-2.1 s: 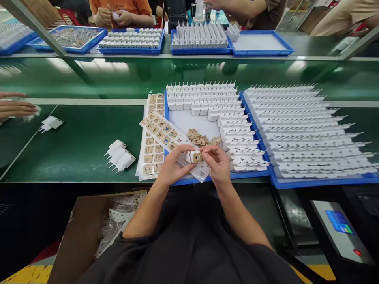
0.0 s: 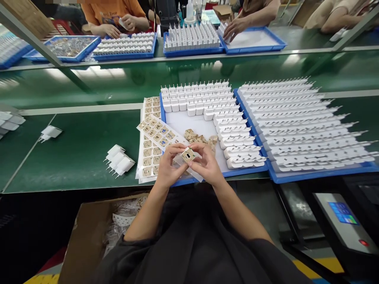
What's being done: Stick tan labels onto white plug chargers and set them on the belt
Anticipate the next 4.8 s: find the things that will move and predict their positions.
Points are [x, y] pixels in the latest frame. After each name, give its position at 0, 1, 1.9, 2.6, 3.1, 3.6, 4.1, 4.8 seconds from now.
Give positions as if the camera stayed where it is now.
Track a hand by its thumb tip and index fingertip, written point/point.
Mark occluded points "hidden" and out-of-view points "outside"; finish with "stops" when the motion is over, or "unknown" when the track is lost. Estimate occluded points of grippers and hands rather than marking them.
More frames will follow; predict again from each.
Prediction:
white plug charger: [188, 155] [189, 159] [184, 158] [136, 162] [121, 168] [117, 164] stops
tan label: [189, 155] [191, 162] [185, 157] [197, 142] hidden hidden hidden hidden
left hand: [190, 161]/[184, 152] [190, 161]/[188, 158] [190, 161]/[185, 153] [146, 162]/[139, 150] [130, 167]/[125, 159] [159, 151]/[158, 142] [177, 152]/[176, 142] [179, 156]/[177, 141]
right hand: [188, 163]/[191, 150] [194, 155]/[194, 153] [194, 157]/[190, 159] [200, 146]/[196, 144] [197, 147]/[195, 147] [183, 147]/[179, 147] [180, 145]/[177, 142] [178, 144]/[177, 144]

